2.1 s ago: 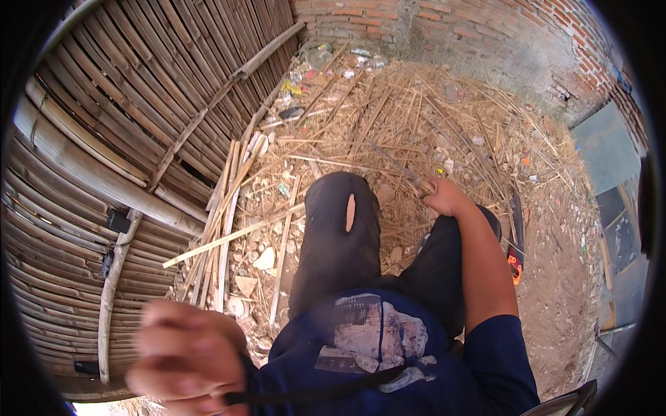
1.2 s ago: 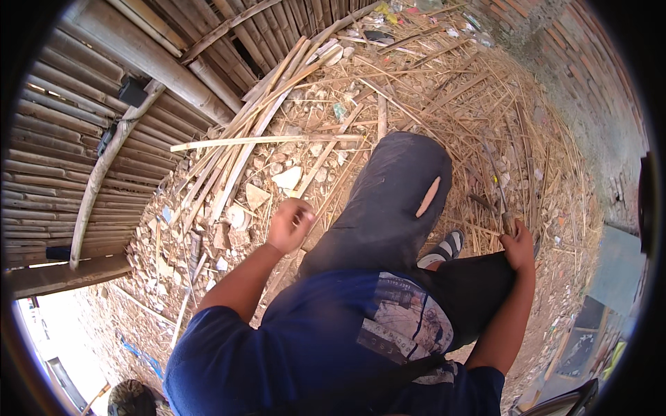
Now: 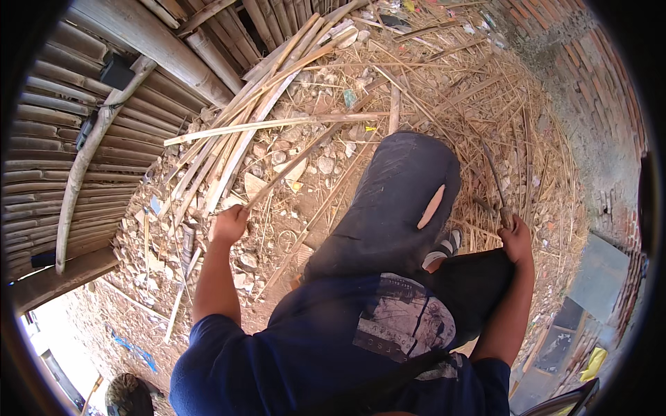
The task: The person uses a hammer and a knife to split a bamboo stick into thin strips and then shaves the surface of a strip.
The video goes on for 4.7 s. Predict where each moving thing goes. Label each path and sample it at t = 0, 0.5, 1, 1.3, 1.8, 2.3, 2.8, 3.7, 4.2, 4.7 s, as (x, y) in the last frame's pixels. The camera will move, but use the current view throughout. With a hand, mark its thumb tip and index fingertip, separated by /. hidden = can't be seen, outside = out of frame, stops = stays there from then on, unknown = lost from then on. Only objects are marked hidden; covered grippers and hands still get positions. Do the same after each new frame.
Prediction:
long knife with wooden handle: (497, 187) (505, 204) (519, 219) (550, 214) (560, 189) (564, 191) (562, 197) (541, 197) (525, 186) (450, 129)
flat tan bamboo strip: (309, 151) (304, 80) (433, 81) (516, 136) (538, 187) (520, 233) (491, 154) (546, 172) (515, 122) (491, 108)
left hand: (245, 209)/(244, 212) (200, 180)/(198, 181) (278, 158)/(270, 155) (359, 176)/(346, 162) (418, 195)/(406, 188) (422, 233)/(426, 205) (341, 232)/(297, 94) unknown
right hand: (502, 232)/(505, 223) (507, 247)/(510, 236) (511, 265)/(515, 253) (524, 254)/(533, 244) (522, 242)/(528, 227) (530, 215)/(531, 210) (538, 203)/(536, 200) (521, 224)/(518, 218) (507, 221)/(507, 218) (443, 174)/(449, 169)

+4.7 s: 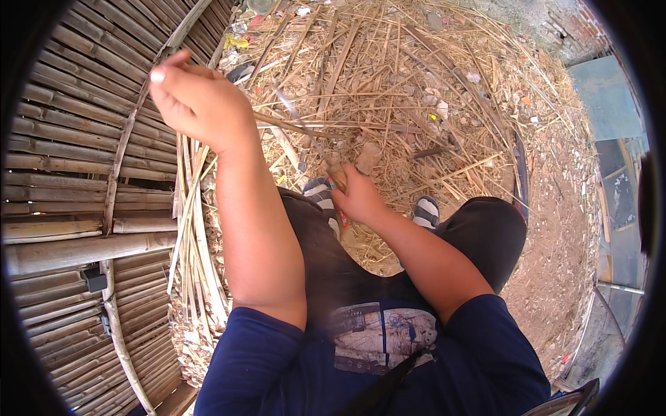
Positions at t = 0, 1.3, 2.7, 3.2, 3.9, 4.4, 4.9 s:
long knife with wooden handle: (310, 138) (345, 162) (330, 150) (333, 144) (316, 133) (330, 137) (330, 135)
flat tan bamboo strip: (268, 120) (279, 123) (270, 121) (278, 119) (287, 116) stops
left hand: (151, 74)/(182, 61) (147, 77)/(160, 59) (153, 75)/(151, 63) (165, 62)/(180, 44) (177, 84)/(196, 59) (184, 88)/(200, 71) (197, 84)/(210, 70)
right hand: (337, 182)/(344, 169) (348, 195)/(354, 186) (337, 191)/(341, 179) (342, 190)/(343, 180) (342, 180)/(341, 167) stops

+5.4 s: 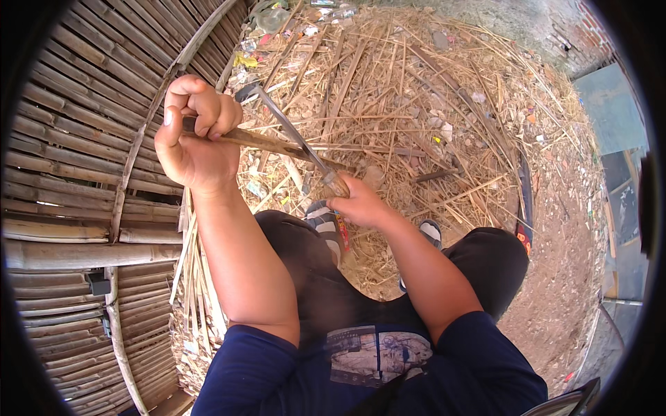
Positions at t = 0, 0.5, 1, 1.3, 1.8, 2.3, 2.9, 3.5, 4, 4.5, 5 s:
long knife with wooden handle: (300, 140) (291, 136) (319, 151) (328, 154) (296, 139) (302, 144) (305, 145) (310, 150) (306, 147) (315, 150) (321, 154)
flat tan bamboo strip: (271, 145) (275, 143) (283, 143) stops
left hand: (164, 113)/(198, 87) (188, 88)/(215, 99) (185, 86)/(209, 108) (188, 88)/(209, 112) (192, 83)/(213, 103) (189, 79)/(207, 100) stops
right hand: (332, 203)/(329, 193) (330, 202)/(329, 184) (340, 205)/(341, 191) (341, 209)/(341, 196) (328, 204)/(328, 191) (328, 202)/(333, 183) (331, 201)/(338, 186) (332, 204)/(336, 190) (331, 204)/(334, 190) (335, 204)/(339, 191) (339, 204)/(343, 191)

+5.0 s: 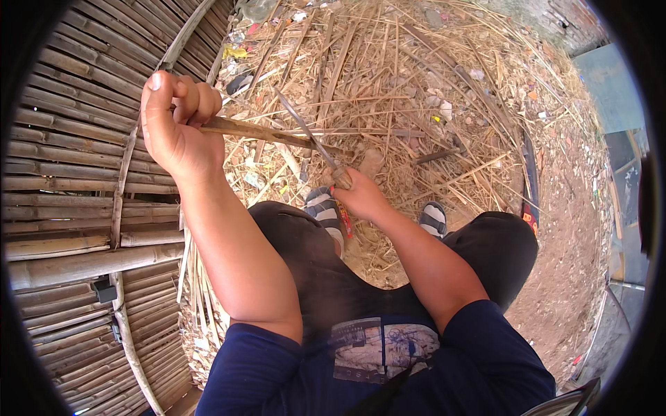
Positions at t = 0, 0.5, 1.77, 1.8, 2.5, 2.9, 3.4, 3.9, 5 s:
long knife with wooden handle: (314, 140) (283, 136) (333, 160) (332, 156) (322, 161) (339, 159) (338, 153) (329, 164) (314, 150)
flat tan bamboo strip: (265, 133) (264, 136) (261, 138) (261, 137) (262, 138) (263, 136) (277, 135) stops
left hand: (156, 78)/(176, 95) (149, 81)/(169, 99) (147, 80)/(162, 96) (145, 82)/(160, 98) (144, 82)/(161, 97) (145, 80)/(161, 98) (142, 91)/(180, 112) (144, 89)/(187, 107) (164, 63)/(181, 82)
right hand: (336, 192)/(340, 177) (319, 192)/(322, 176) (339, 200)/(343, 187) (341, 200)/(346, 187) (337, 200)/(341, 183) (348, 204)/(351, 186) (347, 198)/(349, 186) (340, 198)/(344, 182) (339, 203)/(344, 188)

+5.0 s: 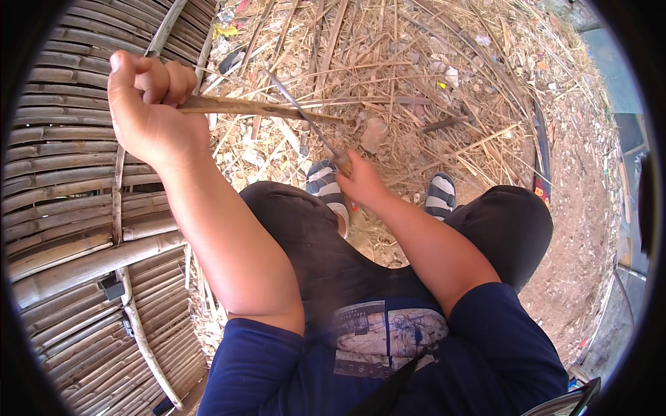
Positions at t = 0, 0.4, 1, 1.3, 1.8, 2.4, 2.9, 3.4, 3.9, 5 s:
long knife with wooden handle: (310, 123) (305, 118) (314, 120) (345, 147) (293, 118) (294, 117) (319, 123) (323, 125) (320, 125) (318, 126)
left hand: (122, 56)/(143, 71) (119, 62)/(138, 75) (115, 69)/(134, 83) (116, 68)/(136, 82) (116, 69)/(136, 83) (120, 64)/(140, 78) (118, 64)/(139, 77) (117, 65)/(139, 78) (116, 68)/(137, 79) (119, 63)/(141, 77)
right hand: (340, 177)/(345, 160) (328, 172)/(331, 157) (335, 171)/(339, 157) (354, 179)/(360, 166) (325, 175)/(328, 159) (326, 173)/(333, 156) (334, 171)/(341, 155) (338, 172)/(345, 158) (336, 170)/(343, 156) (333, 171)/(339, 154)

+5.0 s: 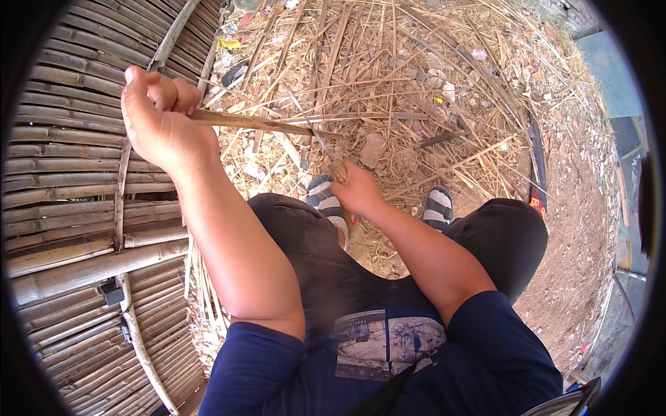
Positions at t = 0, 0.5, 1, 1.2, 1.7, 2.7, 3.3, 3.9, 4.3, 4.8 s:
long knife with wooden handle: (319, 140) (324, 139) (326, 139) (285, 122) (315, 136) (341, 148) (333, 141) (328, 137) (315, 133) (296, 125)
right hand: (334, 185)/(339, 168) (337, 185)/(344, 171) (339, 183)/(344, 167) (321, 182)/(326, 162) (331, 181)/(337, 169) (347, 186)/(355, 176) (342, 184)/(350, 174) (339, 183)/(344, 171) (335, 182)/(339, 166) (327, 183)/(330, 166)

